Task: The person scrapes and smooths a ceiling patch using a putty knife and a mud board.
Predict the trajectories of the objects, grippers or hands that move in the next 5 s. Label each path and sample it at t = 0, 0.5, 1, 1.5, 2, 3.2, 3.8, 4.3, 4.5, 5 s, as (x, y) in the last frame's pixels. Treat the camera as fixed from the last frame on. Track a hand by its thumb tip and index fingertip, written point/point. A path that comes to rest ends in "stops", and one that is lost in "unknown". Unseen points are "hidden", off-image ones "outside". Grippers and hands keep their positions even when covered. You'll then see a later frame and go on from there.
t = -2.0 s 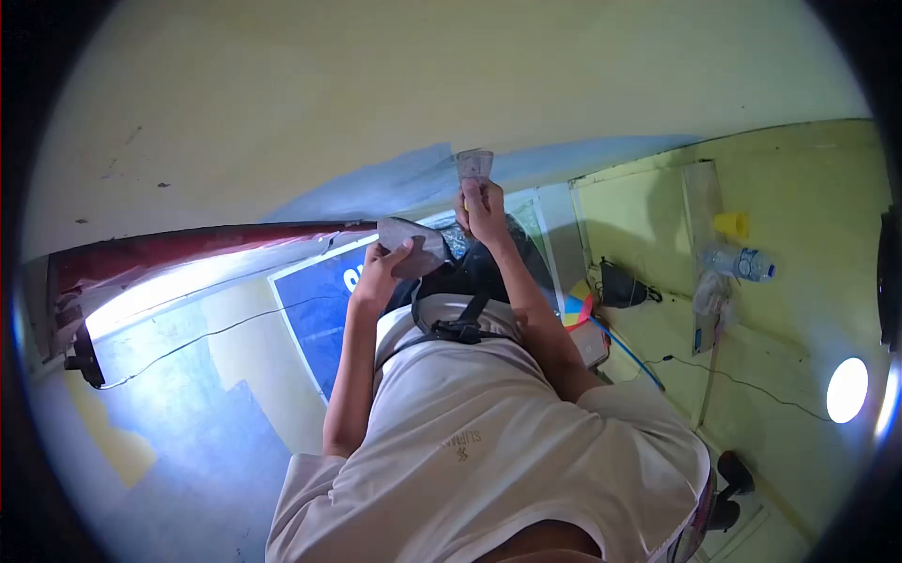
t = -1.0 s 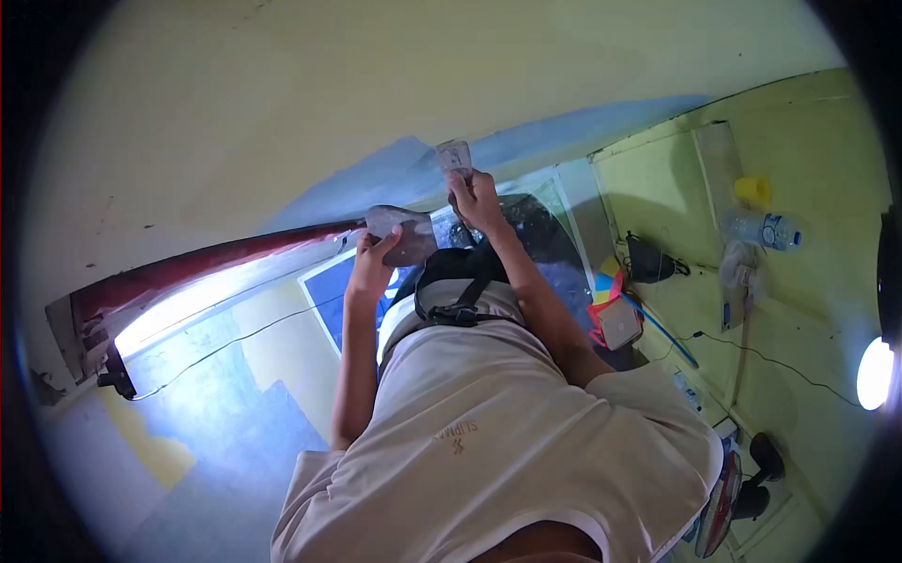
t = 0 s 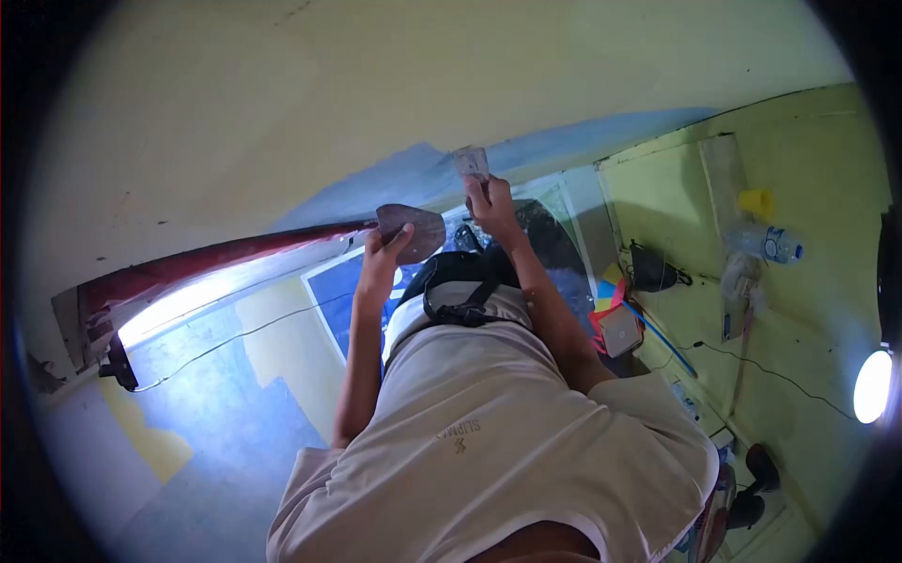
narrow putty knife: (472, 170) (478, 172) (479, 172) (473, 174) (471, 172) (470, 168) (462, 168) (457, 168) stops
right hand: (465, 179)/(466, 193) (474, 178)/(475, 190) (472, 178)/(473, 188) (464, 180)/(467, 193) (464, 179)/(465, 203) (461, 175)/(461, 179) (452, 181)/(451, 197) (446, 178)/(450, 199) stops

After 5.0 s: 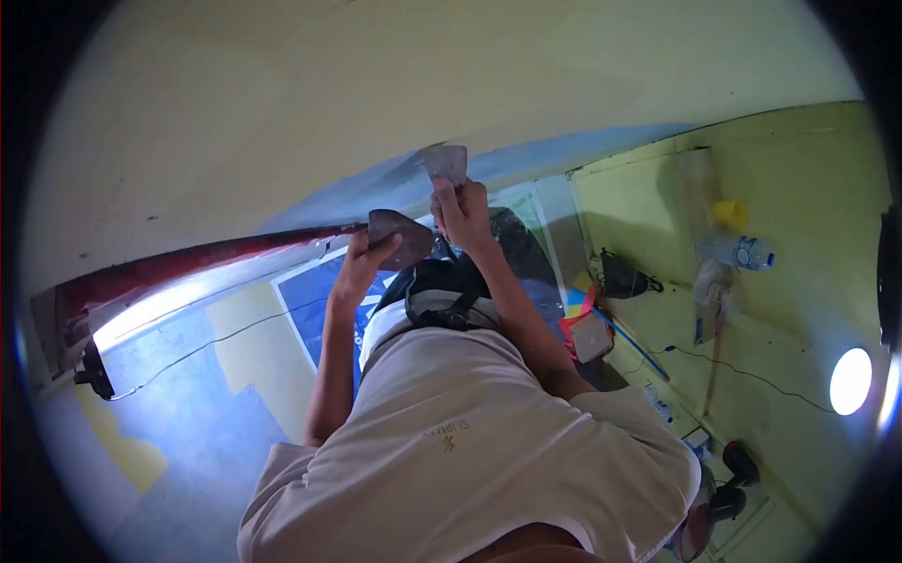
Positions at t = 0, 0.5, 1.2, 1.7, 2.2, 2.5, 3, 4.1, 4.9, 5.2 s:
narrow putty knife: (447, 172) (449, 176) (457, 176) (456, 180) (484, 183) (432, 187) (414, 185) (507, 200) (467, 180) (468, 180)
wide metal scraper (mud board): (400, 239) (389, 230) (385, 229) (379, 228) (385, 236) (398, 236) (384, 242) (416, 218) (363, 251) (379, 256)
left hand: (400, 238)/(404, 233) (388, 231)/(390, 232) (383, 230)/(389, 231) (376, 227)/(383, 226) (383, 234)/(392, 237) (386, 225)/(405, 228) (370, 231)/(386, 231) (399, 207)/(417, 204) (349, 240)/(355, 239) (366, 241)/(377, 240)
right hand: (442, 180)/(443, 205) (439, 186)/(441, 216) (447, 182)/(447, 210) (447, 184)/(450, 212) (475, 191)/(475, 213) (425, 200)/(429, 216) (406, 199)/(412, 224) (495, 212)/(493, 224) (457, 182)/(457, 205) (461, 181)/(460, 205)

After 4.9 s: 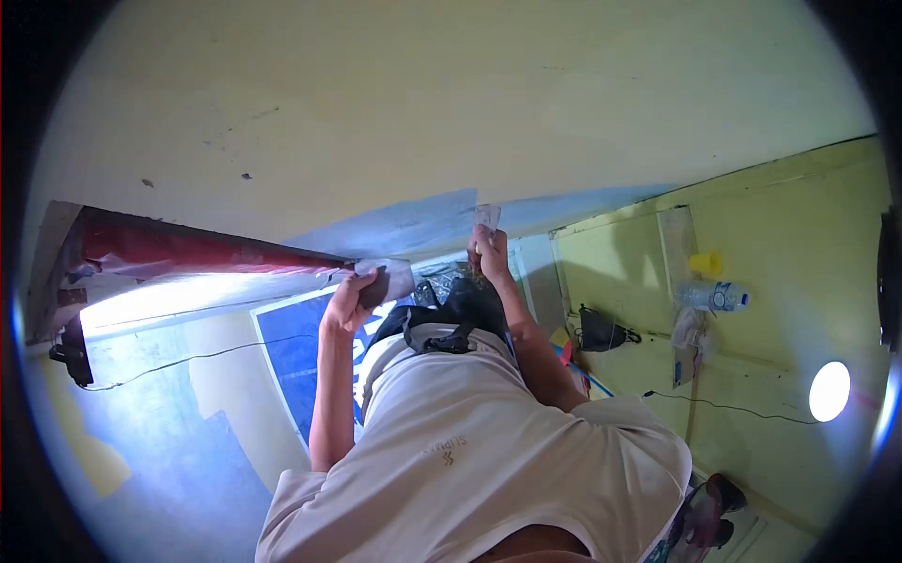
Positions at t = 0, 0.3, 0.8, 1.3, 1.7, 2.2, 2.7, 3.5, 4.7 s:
wide metal scraper (mud board): (385, 280) (400, 286) (399, 280) (401, 283) (406, 287) (403, 283) (411, 282) (409, 279) (399, 280)
left hand: (373, 268)/(378, 268) (391, 271)/(400, 271) (390, 266)/(398, 266) (392, 270)/(400, 269) (397, 273)/(407, 273) (397, 272)/(406, 271) (405, 276)/(410, 273) (401, 269)/(407, 272) (391, 272)/(398, 270)

